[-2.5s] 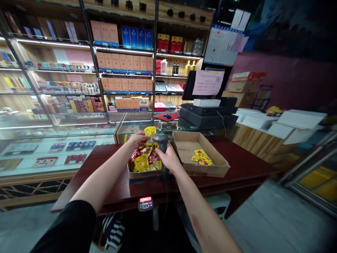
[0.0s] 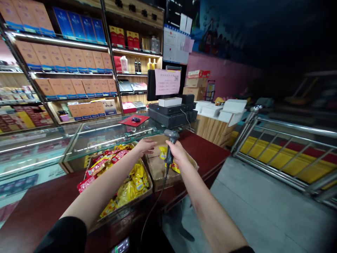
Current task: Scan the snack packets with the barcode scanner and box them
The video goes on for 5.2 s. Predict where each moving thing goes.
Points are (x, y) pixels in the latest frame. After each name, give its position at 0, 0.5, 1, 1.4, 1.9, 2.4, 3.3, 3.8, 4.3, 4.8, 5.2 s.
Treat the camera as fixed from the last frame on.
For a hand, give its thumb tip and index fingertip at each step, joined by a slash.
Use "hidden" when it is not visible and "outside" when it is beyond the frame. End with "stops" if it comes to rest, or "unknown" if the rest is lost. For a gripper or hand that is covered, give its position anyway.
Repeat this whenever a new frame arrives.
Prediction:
gray barcode scanner: (171, 143) (82, 176) (56, 227) outside outside (44, 209) (55, 190) (43, 197) (116, 171) (119, 178) (119, 183)
full cardboard snack box: (118, 183) (118, 183) (118, 183) (114, 185) (93, 192) (111, 176) (114, 172) (112, 170) (108, 173) stops
mostly empty cardboard box: (168, 162) (168, 162) (168, 162) (168, 162) (168, 162) (168, 162) (171, 155) (173, 157) stops
pale yellow snack packet: hidden hidden hidden hidden hidden (96, 168) (96, 168) (96, 168) (96, 168) (103, 169) (101, 170)
left hand: (160, 142)/(156, 142) (100, 175)/(102, 182) unknown
right hand: (165, 140)/(166, 142) (112, 145)/(114, 138) (110, 195)/(114, 182) (129, 209)/(133, 208) (90, 213)/(88, 196) (117, 190)/(122, 183) (166, 170)/(160, 165) (121, 185)/(120, 169) (114, 180)/(115, 168) (110, 184)/(115, 185) (111, 189)/(113, 190)

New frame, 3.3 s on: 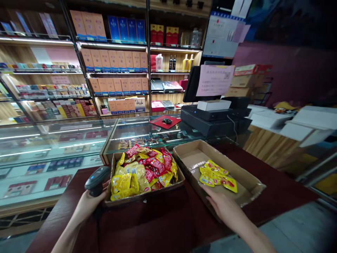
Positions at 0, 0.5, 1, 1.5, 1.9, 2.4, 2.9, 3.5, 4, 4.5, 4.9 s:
gray barcode scanner: (97, 184) (89, 194) (156, 187) (158, 197) (158, 203) (154, 208) (150, 204) (145, 200) (145, 201) (178, 177) (216, 163)
pale yellow snack packet: (134, 171) (134, 171) (134, 171) (138, 173) (137, 176) (145, 167) (150, 165) (148, 162) (151, 162) (154, 162) (188, 155)
left hand: (110, 192)/(108, 186) (103, 193)/(106, 187) (160, 214)/(160, 192) (141, 174)/(141, 164) (136, 173)/(135, 170) (140, 171)/(135, 165) (143, 169)/(138, 166) (141, 167)/(137, 163) unknown
right hand: (210, 197)/(200, 185) (162, 208)/(161, 186) (153, 197)/(153, 181) (149, 201)/(153, 204) (150, 209)/(151, 209) (143, 214)/(146, 212) (139, 212)/(141, 209) (134, 208)/(139, 201) (134, 208)/(138, 202) (169, 175)/(171, 169) (210, 159)/(207, 160)

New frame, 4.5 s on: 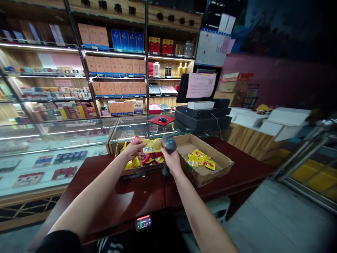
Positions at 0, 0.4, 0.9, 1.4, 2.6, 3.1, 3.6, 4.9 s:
gray barcode scanner: (168, 150) (196, 141) (210, 139) hidden (157, 145) (160, 138) (157, 141) (147, 151)
pale yellow snack packet: (152, 145) (178, 142) (195, 154) stops
pale yellow snack packet: hidden hidden hidden (136, 148) (142, 144) (145, 140) (144, 141) (148, 140)
left hand: (151, 144)/(146, 143) (176, 138)/(173, 137) (191, 138)/(187, 135) (138, 141)/(139, 138) (138, 142)/(138, 142) (143, 138)/(143, 139) stops
right hand: (162, 148)/(164, 146) (191, 139)/(190, 141) (205, 136)/(204, 137) unknown

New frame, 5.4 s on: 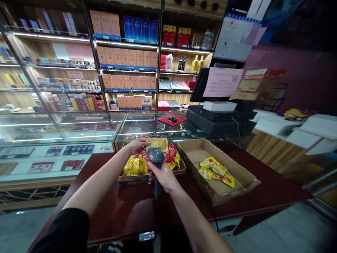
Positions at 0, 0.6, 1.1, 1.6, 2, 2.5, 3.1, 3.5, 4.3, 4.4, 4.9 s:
gray barcode scanner: (156, 162) (156, 162) (183, 153) (233, 156) (214, 152) (163, 156) (160, 157) (176, 154) (173, 152) (170, 153) (165, 158)
pale yellow snack packet: (157, 144) (156, 144) (163, 147) (206, 149) (198, 156) stops
red snack packet: hidden hidden hidden hidden hidden (151, 159) (150, 160) (158, 153) (158, 143) (157, 143) (153, 140)
left hand: (153, 143)/(151, 143) (154, 144)/(152, 144) (163, 144)/(162, 143) (205, 145)/(202, 141) (189, 141)/(187, 137) (145, 151)/(147, 148) (153, 159)/(150, 155) (159, 158)/(160, 150) (160, 145)/(157, 143) (160, 146)/(158, 145) (155, 142)/(151, 141)
right hand: (148, 161)/(150, 161) (148, 162)/(150, 162) (177, 154)/(177, 153) (225, 154)/(224, 153) (208, 152)/(206, 151) (157, 159)/(157, 152) (155, 161)/(154, 158) (171, 157)/(171, 154) (168, 153)/(168, 148) (166, 154)/(166, 150) (157, 160)/(160, 159)

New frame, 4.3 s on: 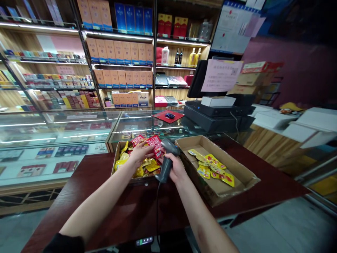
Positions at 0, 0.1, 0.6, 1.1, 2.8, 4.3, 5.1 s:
gray barcode scanner: (169, 153) (166, 154) (160, 160) (151, 167) (151, 168) (197, 144) (148, 159)
red snack packet: (153, 143) (152, 144) (148, 140) (150, 141) (148, 140) hidden (193, 161)
left hand: (155, 146)/(152, 142) (156, 146)/(154, 145) (150, 142)/(147, 141) (151, 143)/(146, 143) (150, 143)/(146, 142) (181, 144)/(178, 141) (138, 166)/(140, 163)
right hand: (164, 154)/(164, 149) (162, 155)/(162, 150) (152, 162)/(156, 161) (144, 171)/(146, 172) (144, 172)/(146, 171) (192, 143)/(191, 141) (142, 161)/(142, 159)

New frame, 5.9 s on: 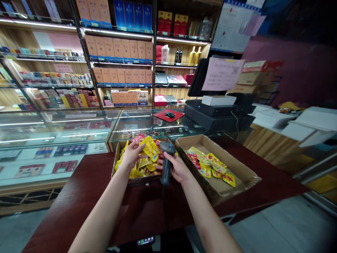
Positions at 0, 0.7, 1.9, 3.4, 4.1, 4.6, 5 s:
gray barcode scanner: (167, 154) (167, 156) (155, 168) (223, 149) (184, 144) (152, 158) (155, 153)
yellow snack packet: (149, 147) (149, 143) (151, 142) (201, 143) (205, 165) stops
left hand: (147, 143)/(142, 145) (152, 146)/(150, 143) (154, 145)/(151, 144) (209, 146)/(203, 146) (165, 149)/(167, 147) (139, 173)/(137, 173) (134, 157)/(130, 161)
right hand: (164, 153)/(163, 151) (162, 157)/(162, 153) (149, 171)/(151, 170) (216, 142)/(217, 143) (178, 143)/(178, 143) (146, 158)/(147, 157) (149, 155)/(151, 154)

